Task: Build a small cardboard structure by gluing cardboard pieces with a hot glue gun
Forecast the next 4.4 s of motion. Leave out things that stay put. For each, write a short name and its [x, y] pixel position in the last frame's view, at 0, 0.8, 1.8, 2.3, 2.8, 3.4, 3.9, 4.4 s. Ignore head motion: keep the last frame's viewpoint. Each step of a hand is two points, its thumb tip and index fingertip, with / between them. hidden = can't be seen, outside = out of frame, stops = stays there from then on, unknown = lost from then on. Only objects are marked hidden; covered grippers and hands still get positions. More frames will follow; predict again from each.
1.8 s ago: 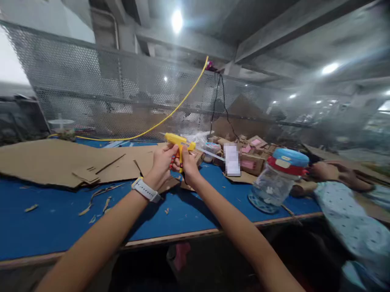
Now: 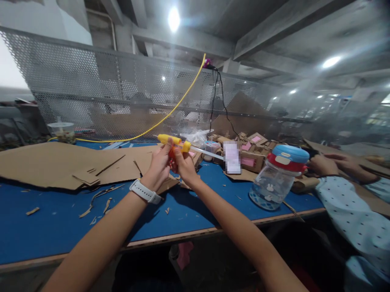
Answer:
left hand: [176, 132]/[175, 144] [174, 131]/[177, 147] [174, 129]/[177, 148] [182, 132]/[181, 148] [173, 130]/[178, 146] [173, 130]/[178, 146] [171, 130]/[176, 147] [179, 136]/[178, 151]
right hand: [173, 145]/[172, 159] [172, 145]/[171, 157] [172, 146]/[170, 157] [181, 146]/[174, 157] [173, 152]/[169, 149] [171, 154]/[171, 148] [169, 154]/[170, 157] [184, 145]/[173, 161]

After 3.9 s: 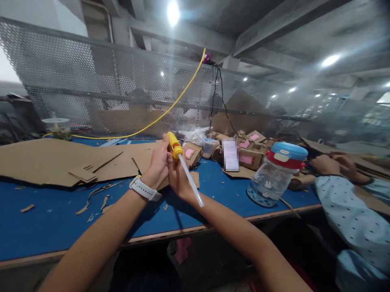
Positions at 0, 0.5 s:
left hand: [170, 127]/[175, 143] [178, 132]/[177, 148]
right hand: [168, 151]/[169, 154] [183, 141]/[172, 158]

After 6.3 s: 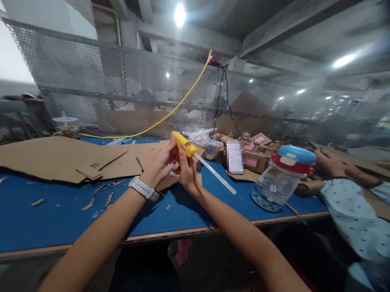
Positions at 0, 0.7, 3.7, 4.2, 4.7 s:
yellow hot glue gun: [183, 144] [177, 148] [195, 144] [186, 148] [188, 148]
creased rectangular cardboard strip: [146, 161] [146, 161] [161, 172] [167, 177] [165, 180]
left hand: [178, 131]/[184, 142] [166, 130]/[183, 142] [157, 156]/[150, 156] [171, 186]/[174, 173] [171, 175]/[172, 174]
right hand: [181, 150]/[174, 163] [178, 145]/[170, 158] [187, 145]/[191, 150] [178, 151]/[179, 151] [178, 149]/[182, 151]

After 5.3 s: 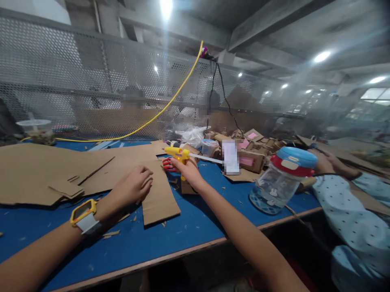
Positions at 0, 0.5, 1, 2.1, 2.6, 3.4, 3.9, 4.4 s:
yellow hot glue gun: [178, 154] [178, 156] [177, 154] [179, 167] [180, 166] [192, 180] [194, 187] [194, 188]
creased rectangular cardboard strip: [157, 191] [158, 185] [167, 188] hidden [169, 190] [152, 184] stops
left hand: [151, 180]/[152, 180] [170, 214]/[175, 194] [174, 225]/[188, 214] unknown
right hand: [169, 159]/[169, 156] [168, 160]/[168, 158] [168, 159]/[170, 159] [170, 166]/[173, 171] [171, 165]/[174, 170] [180, 187]/[190, 195] [181, 196]/[188, 201] [181, 196]/[188, 201]

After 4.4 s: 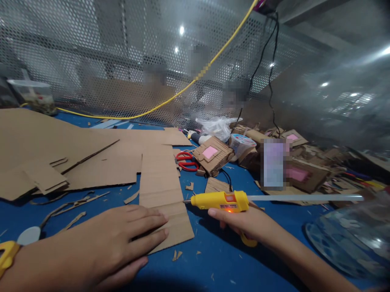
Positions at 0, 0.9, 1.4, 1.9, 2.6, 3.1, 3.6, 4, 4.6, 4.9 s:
yellow hot glue gun: [222, 203] [222, 204] [222, 204] [223, 206] [223, 207] [224, 208] [224, 209] [225, 209] stops
right hand: [201, 212]/[210, 220] [202, 214]/[210, 220] [202, 216]/[211, 222] [204, 219]/[207, 219] [204, 219]/[203, 216] [205, 220]/[201, 216] [205, 224]/[200, 215] [205, 223]/[200, 216] [208, 227]/[197, 214] [211, 228]/[207, 221]

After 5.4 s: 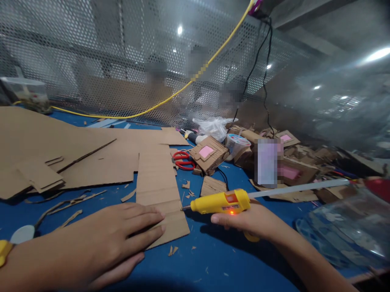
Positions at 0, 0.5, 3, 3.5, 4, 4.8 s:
yellow hot glue gun: [222, 204] [223, 206] [227, 209] [229, 199] [220, 201] [230, 206]
creased rectangular cardboard strip: [158, 191] [158, 191] hidden [176, 202] [162, 195] [159, 190]
left hand: [138, 247]/[170, 237] [140, 246]/[168, 237] [275, 161]/[281, 155] [253, 142]/[265, 137] [139, 203]/[152, 195] [136, 246]/[167, 233]
right hand: [204, 219]/[207, 217] [203, 224]/[198, 212] [219, 245]/[213, 223] [218, 221]/[205, 206] [212, 218]/[219, 209] [210, 227]/[220, 216]

